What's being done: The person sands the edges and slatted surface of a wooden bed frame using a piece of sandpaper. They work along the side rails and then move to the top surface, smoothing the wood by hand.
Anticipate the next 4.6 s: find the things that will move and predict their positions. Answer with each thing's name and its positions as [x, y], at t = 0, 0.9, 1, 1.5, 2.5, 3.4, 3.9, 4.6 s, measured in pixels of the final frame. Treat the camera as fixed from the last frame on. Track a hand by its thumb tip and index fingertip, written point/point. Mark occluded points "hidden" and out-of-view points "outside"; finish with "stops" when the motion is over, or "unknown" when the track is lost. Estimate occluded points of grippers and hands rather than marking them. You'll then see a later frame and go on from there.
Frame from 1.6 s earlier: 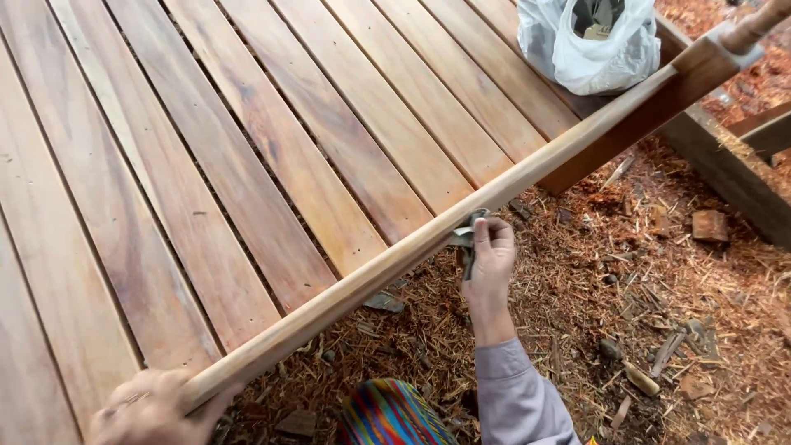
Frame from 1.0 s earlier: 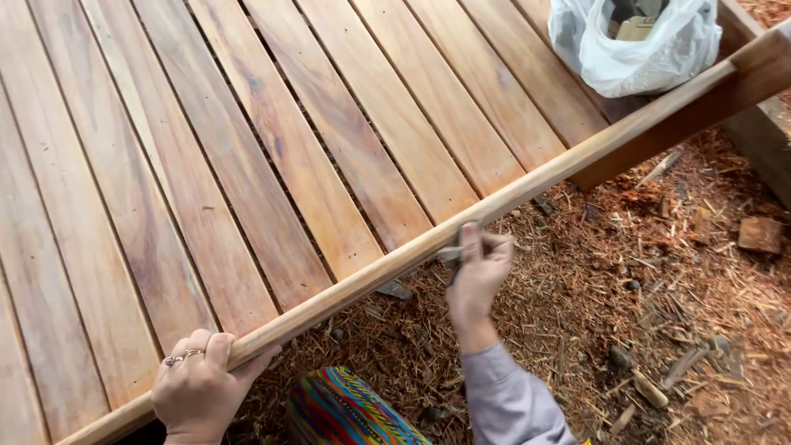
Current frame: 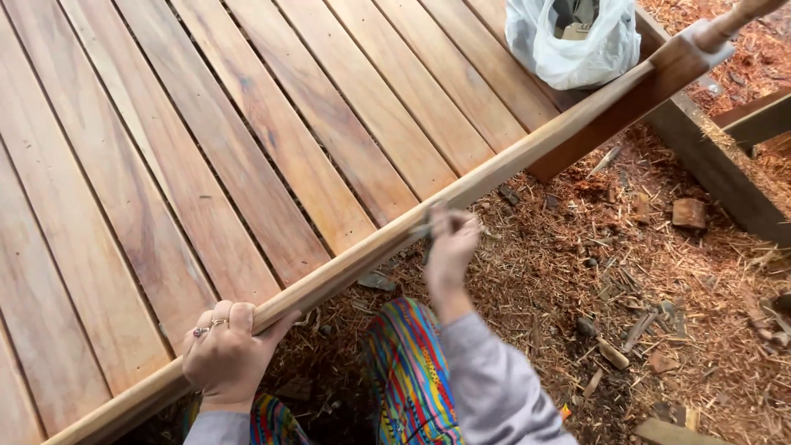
folded olive-green sandpaper: [426, 226] [465, 203] [444, 216] [445, 224] [544, 214] [496, 181] [399, 230] [287, 304]
left hand: [297, 311]/[247, 322] [294, 310]/[247, 325] [292, 310]/[246, 326] [291, 309]/[243, 327] [285, 307]/[239, 326] [288, 302]/[244, 322] [292, 308]/[246, 324] [195, 386]/[142, 399]
right hand: [439, 203]/[445, 212] [480, 183]/[482, 192] [461, 193]/[464, 202] [463, 206]/[464, 214] [556, 216]/[559, 213] [481, 185]/[515, 176] [407, 230]/[400, 211] [286, 314]/[260, 305]

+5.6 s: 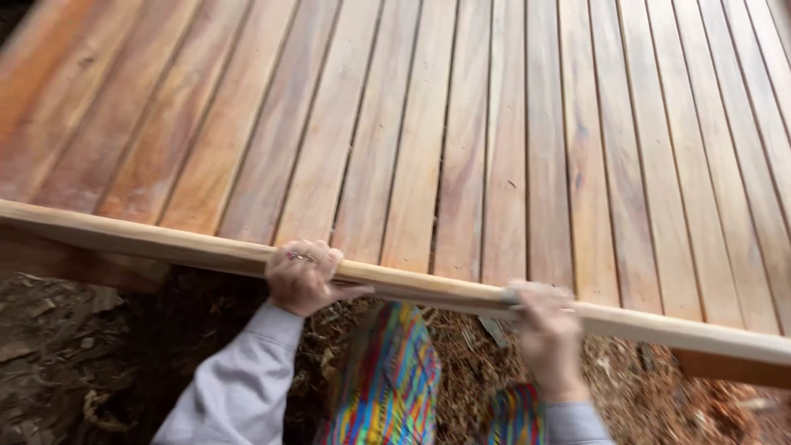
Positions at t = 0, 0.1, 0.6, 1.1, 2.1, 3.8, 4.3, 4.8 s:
folded olive-green sandpaper: [513, 297] [421, 282] [432, 285] [439, 285] [551, 306] [678, 324] [504, 304] [500, 284]
left hand: [374, 293]/[336, 257] [369, 288]/[333, 256] [359, 289]/[329, 256] [360, 292]/[328, 256] [357, 291]/[326, 261] [381, 277]/[358, 263] [400, 267]/[384, 245] [486, 302]/[510, 285]
right hand: [518, 301]/[508, 289] [434, 288]/[422, 270] [444, 292]/[429, 270] [450, 295]/[438, 270] [567, 319]/[547, 302] [674, 321]/[672, 309] [517, 315]/[505, 300] [493, 296]/[513, 256]

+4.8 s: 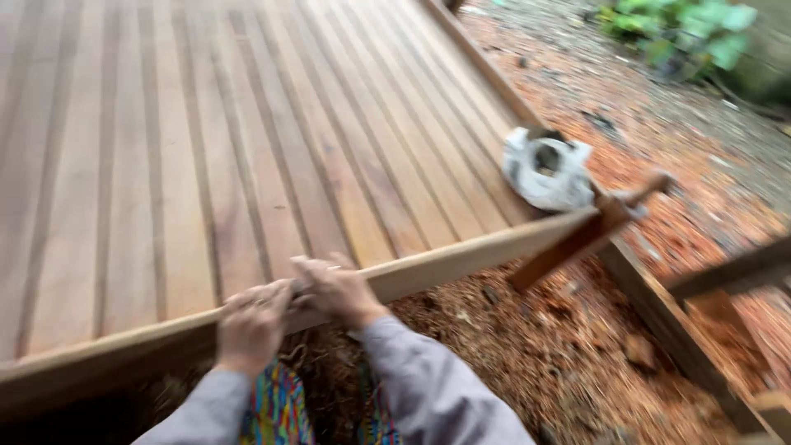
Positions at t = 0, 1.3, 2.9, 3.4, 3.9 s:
folded olive-green sandpaper: [298, 288] outside outside outside outside
left hand: [282, 306]/[293, 282] [98, 356]/[35, 350] [1, 370]/outside outside outside
right hand: [298, 300]/[297, 261] [338, 267]/[350, 267] unknown

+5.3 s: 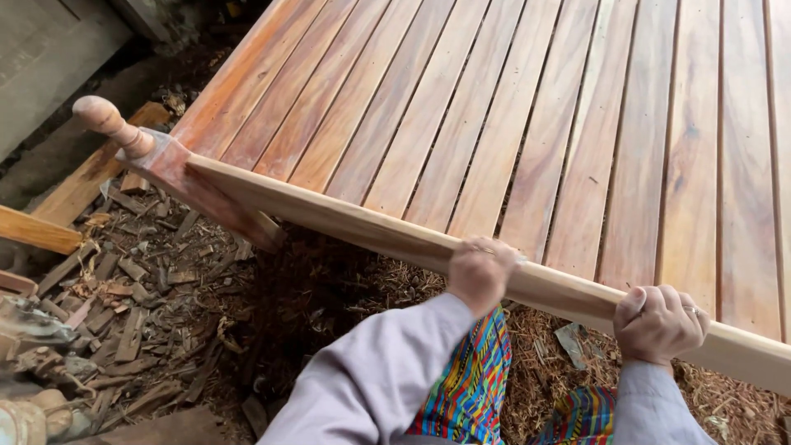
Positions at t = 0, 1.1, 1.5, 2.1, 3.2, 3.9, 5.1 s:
folded olive-green sandpaper: [514, 260] [388, 214] [501, 254] [462, 188] [485, 173] [518, 187] [600, 224]
left hand: [522, 259]/[513, 249] [387, 218]/[388, 207] [505, 258]/[503, 246] [464, 183]/[459, 171] [501, 218]/[490, 180] [522, 231]/[522, 202] [596, 263]/[606, 238]
right hand: [645, 288]/[635, 305] [637, 282]/[632, 294] [635, 283]/[633, 297] [634, 286]/[631, 300] [642, 279]/[629, 294] [641, 278]/[629, 292] [647, 277]/[636, 285]

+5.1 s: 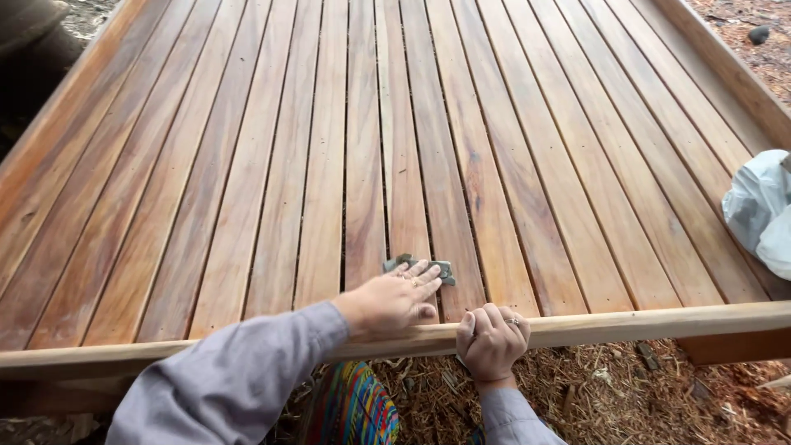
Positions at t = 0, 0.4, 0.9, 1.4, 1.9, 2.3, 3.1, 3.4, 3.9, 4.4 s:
folded olive-green sandpaper: [428, 271] [447, 194] [466, 194] [447, 251] [477, 291] [473, 268] [297, 285] [174, 284] [201, 289] [233, 284]
small blue-grey sandpaper piece: [393, 265] [411, 194] [400, 232] [400, 232] [400, 232] [404, 260] [412, 316] [389, 257] [384, 248] [383, 257]
left hand: [434, 311]/[439, 280] [471, 215]/[460, 191] [485, 221]/[473, 199] [442, 287]/[444, 255] [466, 309]/[479, 297] [464, 289]/[469, 276] [316, 286]/[307, 273] [177, 291]/[154, 277] [207, 294]/[189, 284] [225, 288]/[224, 291]
right hand: [471, 314]/[470, 321] [472, 313]/[471, 319] [470, 318]/[471, 327] [467, 318]/[470, 329] [467, 316]/[469, 327] [465, 319]/[468, 329] [414, 334]/[423, 307] [373, 285]/[395, 258] [367, 272]/[396, 248] [369, 293]/[398, 262]

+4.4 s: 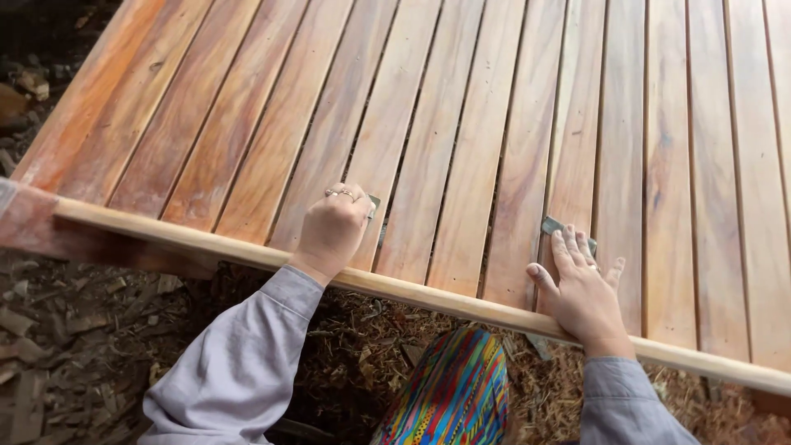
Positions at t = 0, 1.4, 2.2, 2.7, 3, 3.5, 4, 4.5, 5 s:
folded olive-green sandpaper: [371, 205] [374, 189] [384, 130] [387, 155] [395, 71] [425, 148] [425, 207] [451, 157] [472, 99]
small blue-grey sandpaper piece: [559, 230] [562, 231] [552, 233] [552, 235] [554, 238] [558, 239] [550, 257] [547, 265] [546, 268]
left hand: [362, 207]/[360, 210] [390, 241]/[375, 189] [408, 167]/[382, 133] [408, 196]/[381, 159] [424, 92]/[390, 76] [441, 188]/[422, 152] [440, 259]/[418, 212] [473, 214]/[447, 163] [503, 132]/[466, 103]
right hand: [528, 263]/[556, 236] [533, 268]/[555, 235] [569, 256]/[553, 240] [581, 262]/[556, 246] [568, 254]/[564, 229] [578, 251]/[567, 247] [569, 269]/[558, 273] [560, 282]/[548, 281] [558, 277]/[550, 281]

